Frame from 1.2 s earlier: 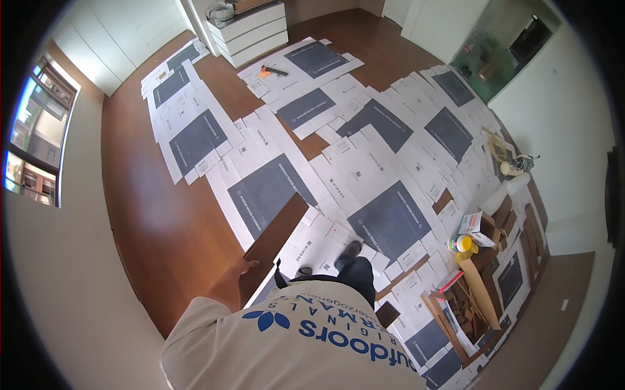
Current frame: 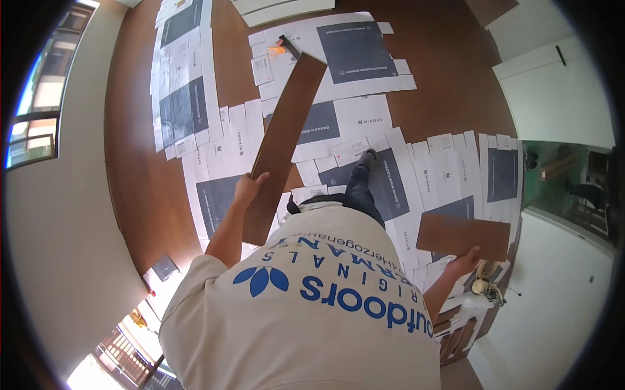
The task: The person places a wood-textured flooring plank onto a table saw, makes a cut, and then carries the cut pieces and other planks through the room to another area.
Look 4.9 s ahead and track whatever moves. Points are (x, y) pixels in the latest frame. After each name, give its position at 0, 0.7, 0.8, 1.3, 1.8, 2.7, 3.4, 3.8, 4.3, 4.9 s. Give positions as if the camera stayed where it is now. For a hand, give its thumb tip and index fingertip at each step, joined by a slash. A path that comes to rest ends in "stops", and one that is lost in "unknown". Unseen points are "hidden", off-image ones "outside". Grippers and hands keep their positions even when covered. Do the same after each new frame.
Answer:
long brown flooring plank: (283, 141) outside outside outside outside outside (527, 109) (560, 165) (573, 180) (583, 169)
short brown flooring plank: (463, 237) outside outside outside outside outside (510, 80) (553, 144) (569, 169) (582, 168)
red pencil: hidden hidden hidden outside outside (467, 147) (480, 213) (470, 243) (535, 224) (569, 211)
dark utility knife: hidden hidden hidden outside outside (464, 134) (481, 203) (472, 231) (535, 216) (568, 205)
left hand: (267, 174)/(254, 180) outside outside outside outside outside (521, 75)/(501, 74) (560, 139)/(549, 137) (573, 166)/(567, 164) (585, 165)/(579, 166)
right hand: (478, 247)/(479, 244) outside outside outside outside (460, 133)/(459, 139) (480, 200)/(477, 203) (472, 223)/(468, 224) (510, 230)/(506, 232) (568, 205)/(567, 206)

